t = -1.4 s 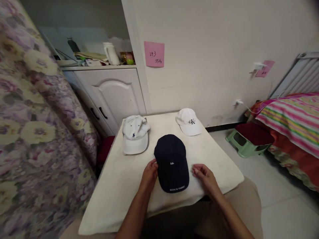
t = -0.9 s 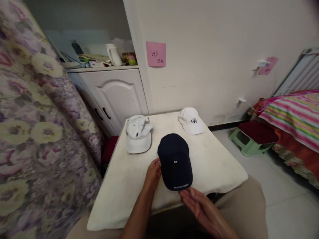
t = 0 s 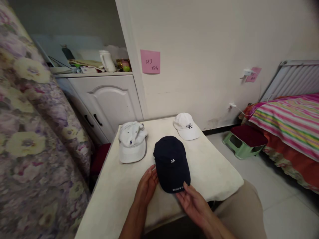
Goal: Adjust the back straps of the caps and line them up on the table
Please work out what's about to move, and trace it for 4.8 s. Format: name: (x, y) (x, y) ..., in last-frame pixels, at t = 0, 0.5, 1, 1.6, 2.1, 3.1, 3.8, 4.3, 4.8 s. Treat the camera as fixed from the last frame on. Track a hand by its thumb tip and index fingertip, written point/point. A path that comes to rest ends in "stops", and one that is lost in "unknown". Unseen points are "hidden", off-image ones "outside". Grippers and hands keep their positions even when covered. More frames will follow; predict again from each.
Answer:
navy baseball cap: (171, 163) (161, 127) (162, 130) (162, 133) stops
left hand: (154, 169)/(156, 165) (151, 169)/(154, 166) (152, 170)/(155, 168) (153, 170)/(155, 168) (153, 170)/(155, 168) (145, 172)/(145, 168) (133, 168)/(130, 166) (131, 165)/(130, 163) (130, 152)/(126, 145)
right hand: (184, 183)/(182, 179) (166, 140)/(168, 138) unknown

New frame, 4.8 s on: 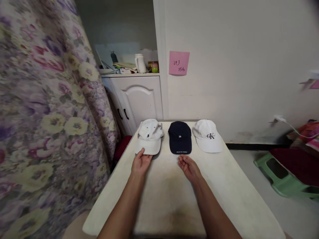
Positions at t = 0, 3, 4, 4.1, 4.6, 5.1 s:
pale blue denim cap: (150, 137) (185, 230) outside outside outside outside
left hand: (145, 149)/(142, 141) (148, 198)/(156, 190) outside outside outside outside
right hand: (182, 157)/(183, 156) (224, 207)/(215, 193) unknown

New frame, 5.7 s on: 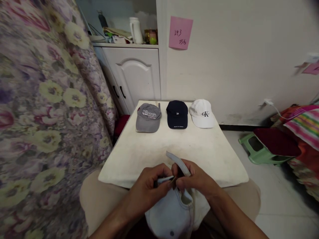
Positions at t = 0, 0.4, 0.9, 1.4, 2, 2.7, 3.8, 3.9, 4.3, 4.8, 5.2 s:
pale blue denim cap: (175, 210) (176, 208) (178, 202) (177, 204) (175, 210) (173, 212) (176, 211) (175, 211) (177, 211) (177, 208) (180, 211)
left hand: (176, 182)/(173, 187) (175, 181)/(176, 187) (168, 179)/(170, 181) (163, 179)/(166, 182) (162, 190)/(163, 178) (162, 193)/(158, 181) (168, 192)/(165, 182) (168, 190)/(166, 184) (163, 187)/(162, 176) (161, 189)/(159, 173) (163, 189)/(165, 182)
right hand: (176, 186)/(176, 177) (174, 187)/(177, 177) (192, 161)/(188, 167) (203, 155)/(195, 158) (178, 170)/(178, 180) (170, 180)/(176, 186) (175, 172)/(178, 180) (177, 170)/(179, 178) (194, 182)/(187, 181) (204, 193)/(195, 191) (209, 198)/(200, 196)

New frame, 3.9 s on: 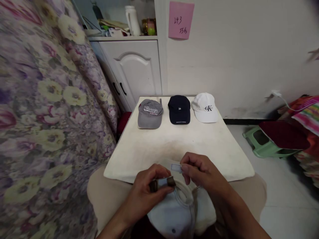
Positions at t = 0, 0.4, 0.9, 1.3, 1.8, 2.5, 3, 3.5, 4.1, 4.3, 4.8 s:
left hand: (171, 186)/(169, 180) (166, 183)/(165, 172) (164, 186)/(162, 170) (166, 185)/(168, 178) (173, 178)/(174, 175) (171, 186)/(168, 190) (161, 190)/(166, 193) (164, 192)/(169, 192) (160, 194)/(165, 195) stops
right hand: (180, 166)/(182, 174) (199, 178)/(190, 177) (209, 188)/(199, 186) (214, 194)/(204, 192) (178, 181)/(179, 176) (170, 186)/(175, 184) (202, 153)/(197, 156) (174, 188)/(174, 190) (171, 190)/(172, 193) (171, 191)/(170, 192) (168, 192)/(168, 193)

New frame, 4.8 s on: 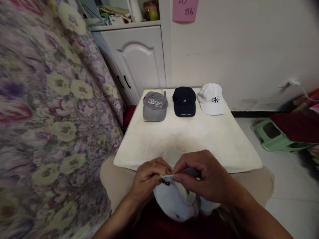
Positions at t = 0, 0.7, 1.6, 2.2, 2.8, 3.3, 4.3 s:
left hand: (165, 181)/(170, 180) (167, 180)/(172, 178) (170, 176)/(173, 178) (172, 172)/(171, 179) (172, 172)/(172, 179) (175, 168)/(171, 177) (176, 166)/(172, 176)
right hand: (173, 178)/(173, 179) (175, 176)/(175, 178) (180, 172)/(181, 175) (178, 170)/(182, 171) (179, 171)/(180, 172) (179, 171)/(182, 171) (179, 167)/(181, 170)

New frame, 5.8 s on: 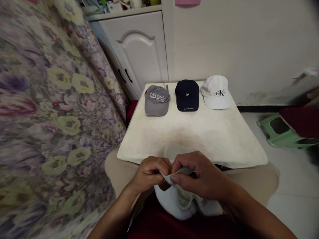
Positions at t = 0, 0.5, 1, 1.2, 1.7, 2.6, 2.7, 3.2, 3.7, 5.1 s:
pale blue denim cap: (184, 195) (184, 194) (186, 191) (186, 190) (186, 190) (184, 190) (184, 190) (185, 190) (185, 190) (190, 189)
left hand: (168, 179)/(164, 181) (170, 178)/(168, 180) (174, 174)/(174, 176) (176, 172)/(174, 176) (178, 171)/(175, 176) (178, 170)/(171, 175) (179, 170)/(172, 176) (181, 172)/(174, 177) (182, 172)/(173, 177) (187, 169)/(180, 177)
right hand: (171, 179)/(175, 184) (175, 180)/(178, 184) (178, 175)/(182, 176) (179, 175)/(183, 176) (181, 171)/(183, 173) (184, 167)/(187, 171) (183, 170)/(186, 171) (183, 169)/(187, 173) (185, 172)/(189, 174) (188, 175)/(188, 172)

